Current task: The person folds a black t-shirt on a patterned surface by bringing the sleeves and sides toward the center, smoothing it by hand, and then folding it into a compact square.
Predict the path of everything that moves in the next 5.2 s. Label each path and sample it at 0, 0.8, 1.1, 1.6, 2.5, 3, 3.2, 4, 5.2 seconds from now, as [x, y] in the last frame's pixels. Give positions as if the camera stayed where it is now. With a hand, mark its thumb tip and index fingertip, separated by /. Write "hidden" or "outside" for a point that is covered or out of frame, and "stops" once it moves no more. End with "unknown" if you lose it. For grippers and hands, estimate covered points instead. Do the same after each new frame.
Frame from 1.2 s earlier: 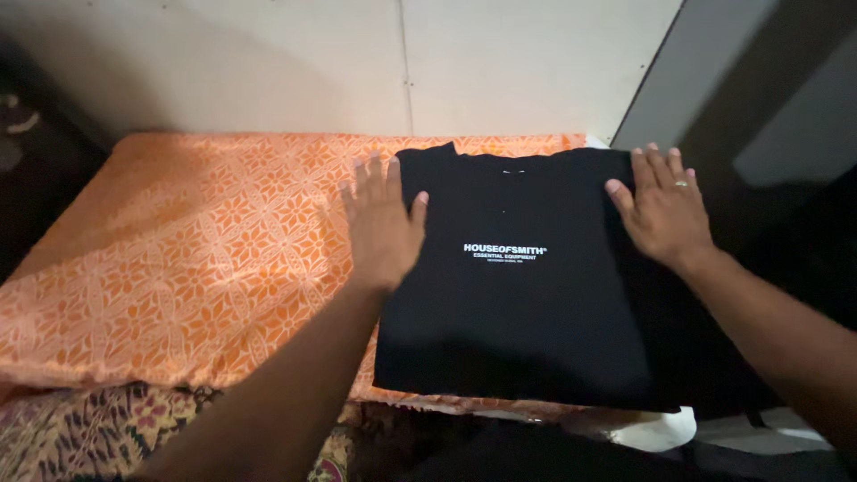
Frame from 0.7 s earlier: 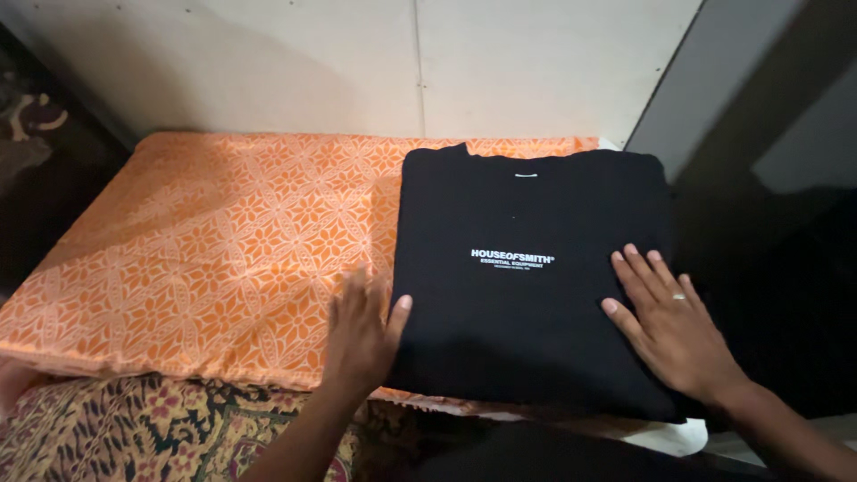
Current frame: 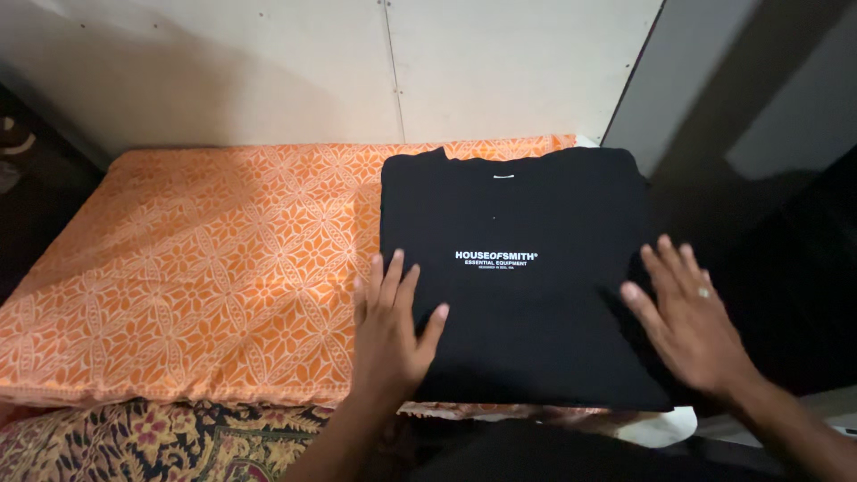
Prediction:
left hand: [447, 307]/[419, 265] [464, 215]/[441, 172] [488, 264]/[481, 221] [474, 287]/[446, 240] [390, 233]/[421, 245] [383, 231]/[414, 240] [377, 209]/[376, 214] [505, 294]/[481, 244] [446, 303]/[411, 263]
right hand: [621, 292]/[641, 244] [601, 179]/[632, 163] [531, 278]/[539, 226] [538, 326]/[543, 268] [638, 231]/[611, 250] [649, 233]/[624, 244] [658, 216]/[646, 224] [533, 284]/[541, 231] [561, 267]/[567, 215]

